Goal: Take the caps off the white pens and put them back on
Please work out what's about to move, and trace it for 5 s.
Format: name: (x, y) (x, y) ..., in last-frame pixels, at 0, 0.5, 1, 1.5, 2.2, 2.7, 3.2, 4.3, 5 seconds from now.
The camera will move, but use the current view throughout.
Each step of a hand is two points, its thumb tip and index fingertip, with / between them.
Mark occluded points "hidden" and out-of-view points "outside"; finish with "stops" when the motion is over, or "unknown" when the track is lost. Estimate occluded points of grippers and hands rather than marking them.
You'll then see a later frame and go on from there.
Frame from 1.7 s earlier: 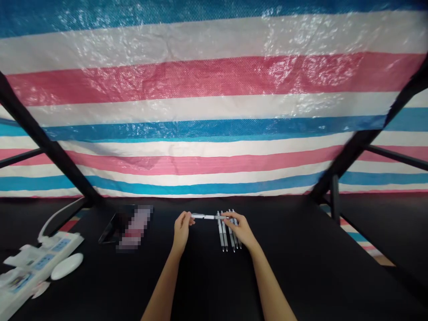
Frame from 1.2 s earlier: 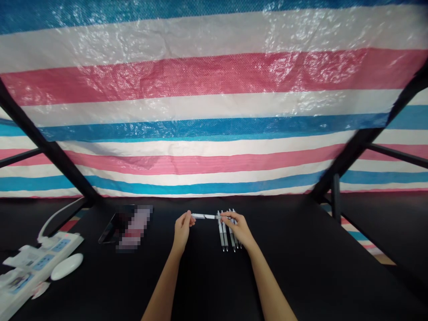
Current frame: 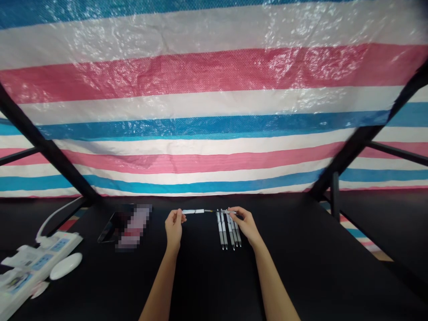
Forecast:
white pen with grey grip: (199, 211) (198, 212) (198, 212) (202, 213) (207, 216) (209, 215) (209, 215) (208, 216) (204, 215)
left hand: (181, 209)/(183, 215) (180, 208)/(181, 216) (180, 209)/(182, 216) (184, 209)/(185, 217) (190, 210)/(191, 218) (194, 213)/(193, 212) (193, 213)/(191, 211) (194, 213)/(192, 212) (186, 208)/(185, 207)
right hand: (230, 212)/(228, 211) (230, 212)/(229, 211) (230, 213)/(229, 211) (226, 215)/(224, 213) (221, 217)/(219, 215) (224, 211)/(219, 213) (220, 217)/(221, 214) (224, 213)/(223, 219) (220, 214)/(221, 227)

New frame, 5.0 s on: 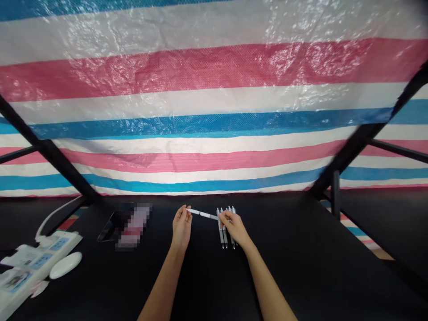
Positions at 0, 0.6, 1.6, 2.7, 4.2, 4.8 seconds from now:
white pen with grey grip: (204, 214) (197, 226) (198, 230) (197, 231) (195, 232) (189, 229)
left hand: (186, 207)/(185, 206) (194, 210)/(188, 200) (198, 213)/(192, 199) (199, 214)/(195, 201) (197, 215)/(196, 205) (193, 212)/(183, 200)
right hand: (220, 213)/(221, 225) (219, 212)/(217, 223) (226, 208)/(223, 218) (226, 208)/(223, 217) (226, 209)/(223, 217) (223, 212)/(222, 221)

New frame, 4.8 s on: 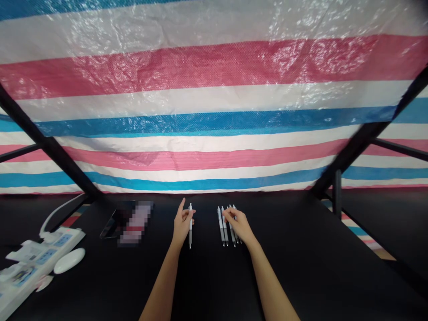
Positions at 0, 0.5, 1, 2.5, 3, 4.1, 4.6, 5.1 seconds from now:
white pen with grey grip: (221, 226) (221, 226) (221, 226) (213, 212) (211, 214) (213, 211) stops
left hand: (194, 210)/(184, 198) (188, 213)/(190, 207) (184, 208)/(183, 199) (196, 211)/(198, 212) (194, 209)/(197, 218) (195, 210)/(198, 214) (194, 210)/(199, 213) (196, 210)/(199, 211)
right hand: (224, 210)/(223, 219) (217, 222)/(217, 221) (220, 223)/(216, 219) (226, 211)/(222, 212) (225, 211)/(222, 213) (230, 207)/(227, 209) stops

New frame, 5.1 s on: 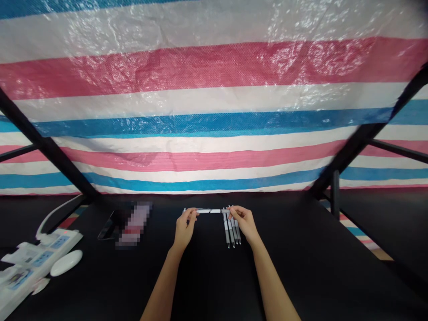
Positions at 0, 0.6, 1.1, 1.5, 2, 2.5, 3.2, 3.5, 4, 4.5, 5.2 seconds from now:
white pen with grey grip: (212, 211) (211, 212) (208, 211) (202, 207) (203, 209) (206, 211) stops
left hand: (194, 211)/(198, 212) (192, 209)/(195, 218) (188, 207)/(192, 217) (181, 206)/(185, 216) (181, 206)/(184, 217) (186, 206)/(189, 218) stops
right hand: (230, 208)/(226, 210) (229, 208)/(225, 210) (228, 211)/(225, 210) (234, 209)/(231, 209) (235, 209)/(232, 208) (229, 211)/(227, 210) (224, 212)/(221, 210) (224, 210)/(221, 212) (227, 207)/(221, 213) (229, 207)/(225, 218) (222, 216)/(221, 212)

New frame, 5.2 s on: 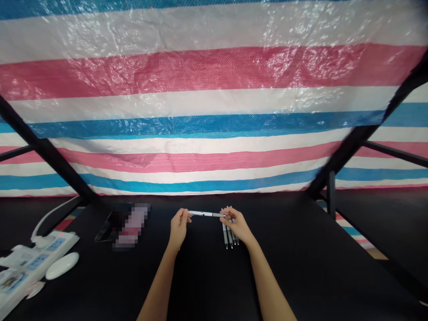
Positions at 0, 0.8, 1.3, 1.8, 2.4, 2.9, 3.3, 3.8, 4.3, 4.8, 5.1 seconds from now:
white pen with grey grip: (207, 214) (206, 214) (205, 215) (203, 215) (198, 228) (198, 230) (196, 229) (195, 230) (193, 229) stops
left hand: (187, 209)/(190, 217) (187, 209)/(190, 217) (187, 209)/(189, 219) (193, 209)/(190, 214) (198, 213)/(192, 200) (199, 215)/(196, 202) (195, 213)/(191, 199) (193, 213)/(192, 201) stops
right hand: (220, 217)/(220, 213) (220, 216)/(219, 218) (219, 218)/(218, 216) (214, 223)/(214, 221) (236, 202)/(230, 210) stops

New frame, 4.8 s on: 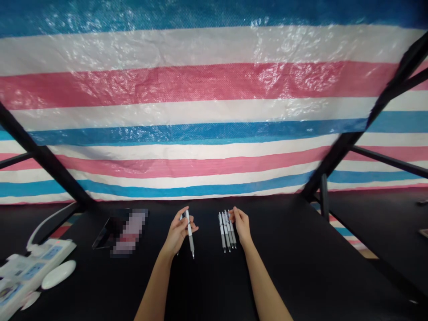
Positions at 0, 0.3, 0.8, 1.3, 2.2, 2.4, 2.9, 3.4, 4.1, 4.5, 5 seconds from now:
white pen with grey grip: (191, 235) (189, 234) (185, 233) (173, 231) hidden hidden hidden (179, 223) (179, 223) hidden hidden
white pen with grey grip: (222, 232) (222, 232) (222, 232) (222, 232) (222, 232) (222, 232) (222, 232) (219, 232) (208, 222) (207, 218) (209, 217)
left hand: (189, 218)/(188, 206) (189, 218)/(187, 205) (185, 217)/(183, 206) (173, 212)/(170, 203) (185, 219)/(188, 212) (184, 219)/(187, 211) (185, 216)/(188, 212) (184, 214)/(184, 205) (197, 220)/(199, 216) (192, 217)/(194, 216) (191, 218)/(195, 218)
right hand: (234, 206)/(229, 214) (234, 207)/(229, 214) (233, 207)/(228, 214) (232, 207)/(228, 214) (230, 207)/(226, 216) (227, 211)/(226, 220) (220, 222)/(223, 227) (217, 223)/(220, 227) (214, 224)/(211, 224) (223, 214)/(219, 219) (226, 209)/(224, 226)

